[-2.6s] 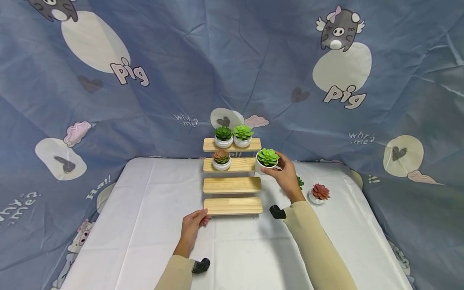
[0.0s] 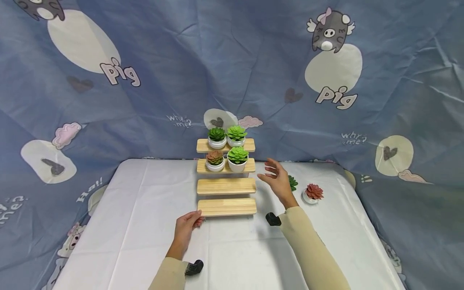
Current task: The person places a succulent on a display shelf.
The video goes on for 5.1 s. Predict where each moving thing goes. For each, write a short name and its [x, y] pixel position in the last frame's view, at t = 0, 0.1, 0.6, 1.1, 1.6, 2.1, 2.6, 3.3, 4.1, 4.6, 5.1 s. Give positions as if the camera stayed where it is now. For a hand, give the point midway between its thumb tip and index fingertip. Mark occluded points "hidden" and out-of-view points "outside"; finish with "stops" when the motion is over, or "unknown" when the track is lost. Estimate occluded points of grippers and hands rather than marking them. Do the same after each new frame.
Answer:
dark green succulent in white pot: [291, 184] [291, 184] [291, 184] [291, 184] [291, 184] [286, 186] [283, 189] [282, 189] [274, 185] [262, 182] [246, 181]
right hand: [258, 166] [263, 166] [281, 174] [286, 182] [286, 187] [283, 187] [282, 191] [278, 192] [270, 187] [258, 184] [242, 182]

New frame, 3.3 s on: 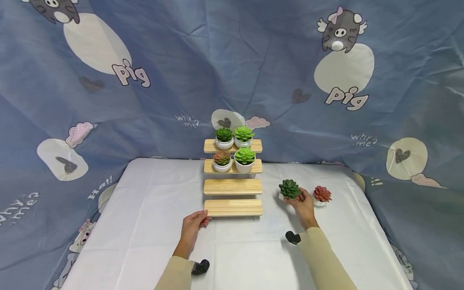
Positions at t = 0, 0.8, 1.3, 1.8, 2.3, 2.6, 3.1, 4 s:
dark green succulent in white pot: [289, 191] [282, 187] [269, 183] [253, 181] [232, 186] [227, 185] [221, 184] [220, 184]
right hand: [285, 193] [277, 189] [265, 185] [249, 183] [230, 186] [224, 186] [221, 184] [224, 186]

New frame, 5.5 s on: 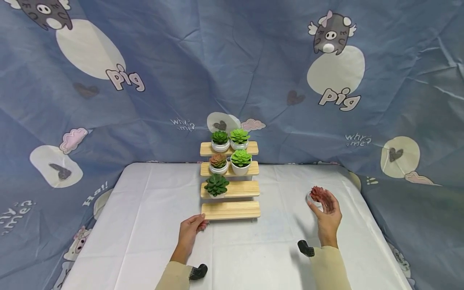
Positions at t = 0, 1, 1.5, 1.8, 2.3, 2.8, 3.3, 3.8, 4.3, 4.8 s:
red succulent in white pot: [317, 196] [318, 196] [318, 196] [318, 198] [314, 201] [306, 200] [293, 192] [285, 188] [275, 185] [261, 184]
right hand: [311, 196] [317, 197] [313, 197] [312, 199] [308, 202] [298, 200] [286, 193] [279, 188] [268, 187] [256, 185]

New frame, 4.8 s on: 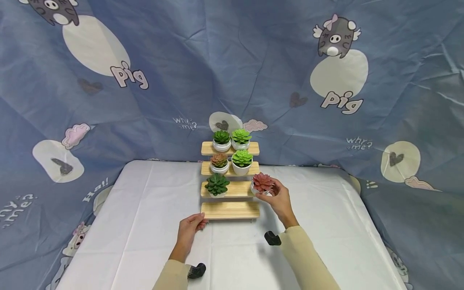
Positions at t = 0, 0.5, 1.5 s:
red succulent in white pot: [262, 184] [248, 186] [242, 187]
right hand: [256, 186] [243, 188] [244, 189]

